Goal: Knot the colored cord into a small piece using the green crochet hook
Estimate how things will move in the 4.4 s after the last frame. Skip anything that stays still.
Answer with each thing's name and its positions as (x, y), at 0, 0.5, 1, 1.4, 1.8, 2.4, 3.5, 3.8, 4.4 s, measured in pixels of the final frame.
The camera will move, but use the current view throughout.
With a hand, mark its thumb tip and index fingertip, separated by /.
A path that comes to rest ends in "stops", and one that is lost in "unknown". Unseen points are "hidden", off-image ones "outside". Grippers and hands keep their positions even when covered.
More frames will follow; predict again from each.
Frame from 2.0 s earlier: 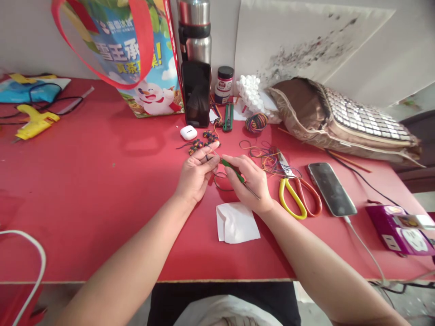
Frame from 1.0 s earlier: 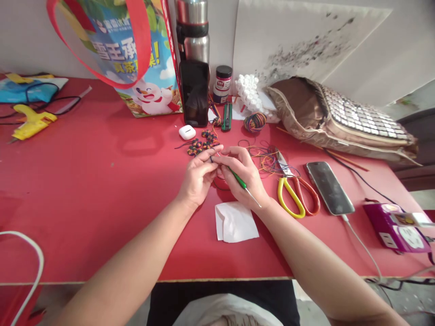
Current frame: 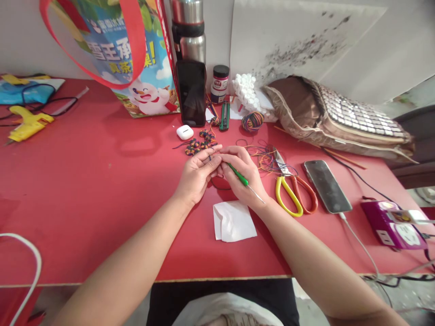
green crochet hook: (240, 177) (235, 170) (234, 171) (232, 173) (231, 170) (229, 173) (234, 167) (238, 163) (241, 164)
left hand: (225, 158)/(223, 147) (221, 157)/(215, 144) (223, 156)/(210, 132) (220, 156)/(209, 133) (222, 159)/(207, 129) stops
right hand: (224, 165)/(213, 160) (224, 167)/(216, 153) (226, 166)/(216, 158) (223, 171)/(212, 161) (225, 168)/(215, 159) (221, 172)/(213, 157) (228, 166)/(218, 155) (234, 158)/(225, 154) (241, 150)/(228, 162)

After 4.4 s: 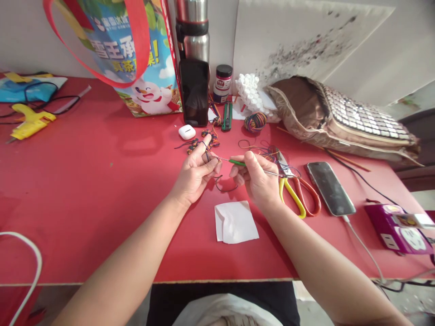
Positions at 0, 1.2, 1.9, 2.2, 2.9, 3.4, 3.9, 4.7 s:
green crochet hook: (245, 165) (250, 163) (251, 165) (249, 163) (245, 165) (231, 155) (239, 167) (229, 155)
multicolored cord: (217, 160) (216, 160) (217, 165) (222, 162) (222, 162) (212, 171) (218, 169) (214, 168)
left hand: (223, 159)/(208, 132) (220, 157)/(211, 127) (222, 163)/(225, 140) (227, 163)/(220, 132) (231, 158)/(231, 150) (216, 145)/(212, 150) (226, 157)/(222, 159) (215, 145)/(211, 149)
right hand: (245, 150)/(231, 162) (253, 146)/(242, 160) (253, 148)/(244, 163) (253, 146)/(238, 157) (237, 159)/(235, 163) (211, 177)/(213, 181) (225, 166)/(227, 172) (217, 173)/(219, 170)

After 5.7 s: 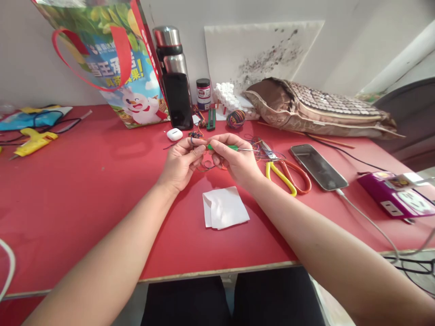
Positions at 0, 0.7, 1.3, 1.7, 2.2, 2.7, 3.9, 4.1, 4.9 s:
green crochet hook: (224, 147) (222, 147) (221, 147) (221, 149) (220, 146) (229, 148) (234, 146) (234, 146) (230, 148)
multicolored cord: (206, 149) (203, 149) (201, 148) (200, 147) (200, 149) (206, 155) (208, 158) (208, 159) (207, 154)
left hand: (209, 147)/(204, 144) (207, 148)/(202, 141) (205, 146)/(200, 137) (205, 145)/(197, 135) (206, 146)/(200, 136) (214, 158)/(212, 141) (211, 162)/(216, 142) (211, 163)/(217, 144) (210, 152)/(207, 145)
right hand: (210, 140)/(211, 144) (209, 142)/(211, 142) (207, 144)/(209, 143) (202, 143)/(206, 144) (210, 138)/(210, 144) (216, 143)/(222, 148) (220, 145)/(226, 150) (220, 147)/(226, 152) (215, 145)/(220, 153)

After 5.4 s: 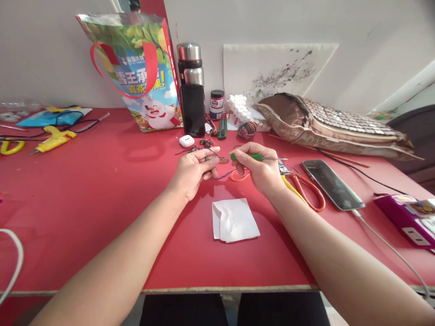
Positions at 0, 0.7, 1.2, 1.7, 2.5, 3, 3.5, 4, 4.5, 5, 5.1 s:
green crochet hook: (247, 157) (246, 158) (244, 160) (246, 162) (245, 165) (243, 165) (242, 169) (243, 167) (241, 166) stops
multicolored cord: (222, 160) (219, 158) (218, 155) (219, 154) (215, 155) (217, 156) (216, 158) (216, 158) (214, 154) (218, 154) (217, 154)
left hand: (225, 159)/(221, 150) (216, 153)/(220, 149) (218, 156)/(221, 149) (225, 156)/(226, 141) (217, 147)/(222, 151) (217, 152)/(225, 140) (217, 156)/(227, 137) (221, 145)/(228, 137) (221, 151)/(219, 137) (224, 155)/(227, 137) (223, 155)/(228, 137)
right hand: (233, 152)/(235, 161) (231, 153)/(232, 160) (228, 152)/(222, 151) (225, 154)/(218, 151) (226, 159)/(216, 157) (226, 161)/(216, 154) (227, 164)/(213, 158) (225, 162)/(217, 161) (226, 163)/(214, 157) (224, 161)/(215, 152) (225, 160)/(215, 152)

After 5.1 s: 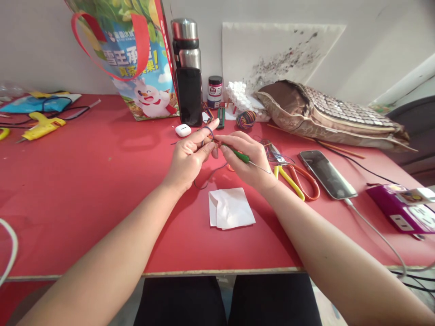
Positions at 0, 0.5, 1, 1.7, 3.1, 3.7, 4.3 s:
green crochet hook: (236, 153) (243, 146) (241, 148) (234, 152) (236, 149) (235, 151) (238, 149)
left hand: (219, 144)/(225, 124) (222, 146)/(222, 124) (210, 132)/(209, 121) (214, 139)/(211, 120) (209, 148)/(212, 133) (215, 138)/(214, 134) (216, 141)/(211, 121)
right hand: (221, 149)/(211, 141) (225, 138)/(216, 135) (223, 141)/(212, 137) (215, 147)/(209, 135) (215, 142)/(214, 147) (216, 147)/(211, 149) (217, 142)/(218, 146)

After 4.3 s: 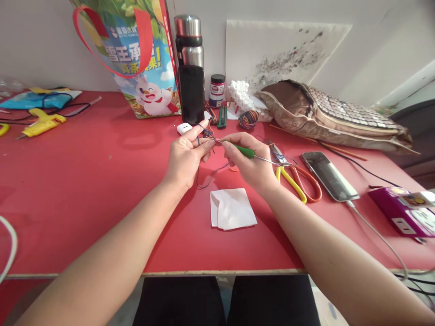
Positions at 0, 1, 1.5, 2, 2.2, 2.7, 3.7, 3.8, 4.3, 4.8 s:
green crochet hook: (241, 149) (229, 155) (242, 150) (247, 148) (248, 147) (249, 147) (252, 143) (251, 142) (250, 144) (242, 147)
multicolored cord: (215, 142) (211, 142) (213, 144) (214, 147) (215, 148) (215, 149) (211, 142) (211, 142) (212, 146) (219, 151)
left hand: (218, 141)/(214, 120) (217, 140)/(211, 132) (215, 143)/(208, 119) (213, 148)/(211, 122) (212, 151)/(216, 123) (215, 151)/(220, 125) (208, 140)/(207, 122) (210, 141)/(208, 123) (211, 144)/(205, 117) (220, 149)/(213, 125)
right hand: (221, 142)/(221, 146) (216, 153)/(215, 151) (225, 144)/(229, 153) (231, 145)/(239, 154) (233, 146)/(240, 154) (230, 147)/(240, 154) (235, 140)/(239, 145) (235, 140)/(238, 146) (234, 138)/(231, 143) (224, 146)/(223, 148)

